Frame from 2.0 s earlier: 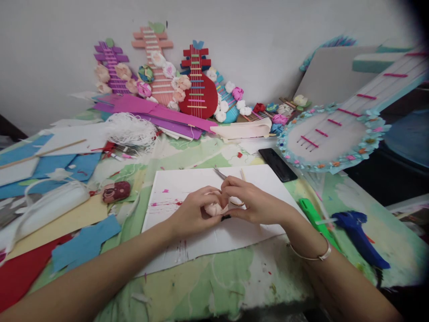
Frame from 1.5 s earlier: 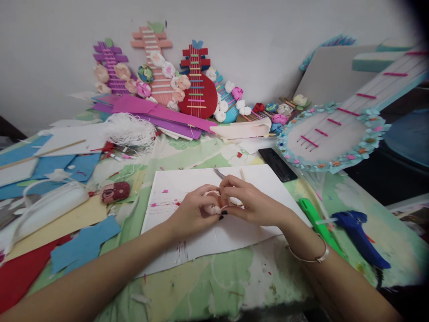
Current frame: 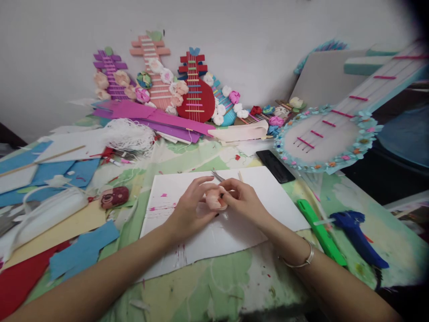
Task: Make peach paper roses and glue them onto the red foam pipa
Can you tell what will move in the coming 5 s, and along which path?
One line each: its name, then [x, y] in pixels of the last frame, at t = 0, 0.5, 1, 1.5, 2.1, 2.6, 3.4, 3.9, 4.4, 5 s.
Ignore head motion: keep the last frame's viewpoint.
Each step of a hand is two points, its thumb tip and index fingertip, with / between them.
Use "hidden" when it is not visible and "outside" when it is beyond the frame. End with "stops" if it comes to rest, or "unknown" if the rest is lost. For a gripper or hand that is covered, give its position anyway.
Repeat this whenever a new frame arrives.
peach paper rose: [216, 199] [219, 194] [220, 195] [211, 199] [212, 201] [208, 198] [210, 196] [206, 194] [205, 193] [208, 196]
left hand: [218, 210]/[221, 190] [216, 200]/[217, 189] [217, 197]/[219, 186] [218, 204]/[209, 186] [208, 201]/[212, 194] [207, 199]/[210, 189] [219, 213]/[215, 184] [211, 204]/[213, 182] [215, 202]/[213, 184] [209, 189]/[215, 183]
right hand: [224, 195]/[219, 190] [220, 189]/[219, 189] [226, 189]/[222, 193] [222, 194]/[219, 196] [223, 194]/[222, 199] [219, 200]/[214, 199] [225, 192]/[220, 187] [229, 193]/[220, 190] [222, 193]/[216, 187] [225, 189]/[219, 189]

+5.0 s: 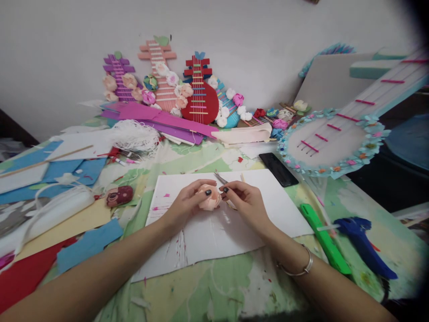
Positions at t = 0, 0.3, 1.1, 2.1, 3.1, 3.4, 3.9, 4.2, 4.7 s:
left hand: [212, 191]/[217, 184] [216, 204]/[213, 178] [211, 205]/[213, 175] [208, 199]/[216, 187] [205, 202]/[207, 206] [205, 198]/[207, 205] [206, 200]/[210, 194] [204, 201]/[208, 191] [205, 201]/[194, 202]
right hand: [227, 191]/[221, 191] [223, 200]/[217, 189] [217, 201]/[216, 190] [216, 203]/[211, 193] [216, 210]/[207, 198] [216, 209]/[205, 194] [213, 215]/[206, 200] [216, 213]/[213, 189] [214, 211]/[215, 187]

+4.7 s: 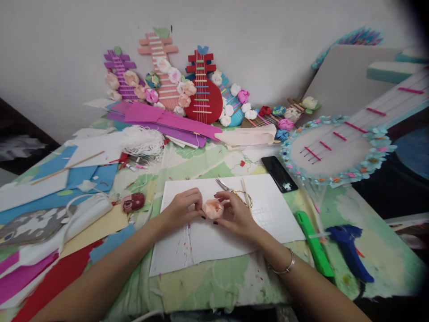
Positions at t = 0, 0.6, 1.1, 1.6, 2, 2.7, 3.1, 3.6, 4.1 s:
peach paper rose: [213, 209] [214, 210] [210, 212] [208, 212] [209, 208] [203, 207] [205, 206] [214, 206] [213, 203]
left hand: [208, 212]/[198, 213] [206, 203]/[201, 206] [206, 208]/[203, 210] [201, 213]/[208, 210] [205, 207]/[208, 206] [197, 206]/[205, 205] [198, 203]/[200, 203] [206, 206]/[202, 196] [217, 213]/[215, 189]
right hand: [215, 220]/[217, 198] [213, 224]/[216, 199] [217, 217]/[211, 202] [218, 215]/[212, 201] [216, 213]/[210, 200] [212, 223]/[206, 200] [214, 220]/[208, 200] [217, 210]/[216, 197] [223, 207]/[221, 194]

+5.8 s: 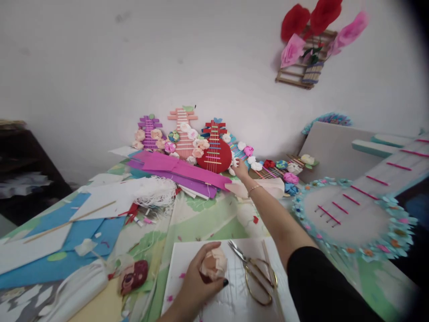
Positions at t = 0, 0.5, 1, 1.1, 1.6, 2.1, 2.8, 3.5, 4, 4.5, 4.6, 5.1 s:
peach paper rose: [214, 266] [213, 264] [213, 262] [212, 261] [199, 255] [202, 248] [196, 240] [191, 247] [199, 246] stops
red foam pipa: [214, 152] [214, 152] [214, 151] [217, 149] [249, 182] [244, 239] [235, 246] [234, 248] [235, 246] [236, 244] stops

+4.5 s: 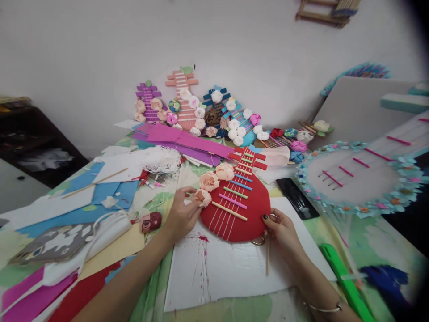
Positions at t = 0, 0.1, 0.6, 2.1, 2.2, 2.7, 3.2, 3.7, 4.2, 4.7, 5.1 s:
peach paper rose: [202, 198] [203, 197] [203, 199] [204, 201] [205, 201] [204, 199] [203, 198] [208, 201] [212, 206] [208, 207] [205, 208]
left hand: [199, 205]/[204, 205] [196, 205]/[203, 204] [193, 205]/[202, 203] [198, 207]/[202, 207] [198, 208]/[203, 208] [195, 206]/[203, 203] [197, 207]/[207, 207] [198, 209]/[209, 210] [200, 211]/[209, 212] [199, 212]/[207, 209] [199, 205]/[203, 211]

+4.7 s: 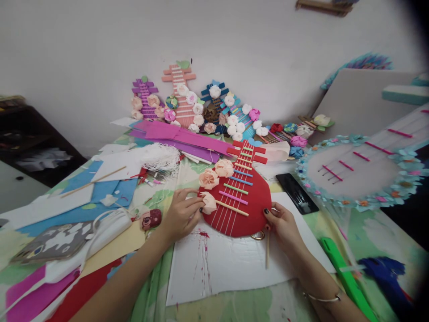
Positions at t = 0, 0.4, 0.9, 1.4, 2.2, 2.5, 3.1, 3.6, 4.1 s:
peach paper rose: [208, 203] [205, 205] [208, 209] [200, 203] [211, 201] [221, 218] [221, 224] [221, 222] [221, 220]
left hand: [199, 208]/[207, 206] [199, 202]/[202, 207] [204, 207]/[207, 212] [197, 202]/[198, 207] [207, 215]/[202, 192] [195, 209]/[206, 194] [210, 218]/[213, 201] [210, 216]/[212, 196] [210, 216]/[212, 197]
right hand: [262, 209]/[266, 209] [261, 209]/[265, 209] [261, 210]/[264, 210] [261, 210]/[263, 209] [265, 210]/[266, 207] [272, 207]/[270, 199] [251, 229]/[243, 210] [226, 230]/[220, 221] [225, 228]/[219, 214]

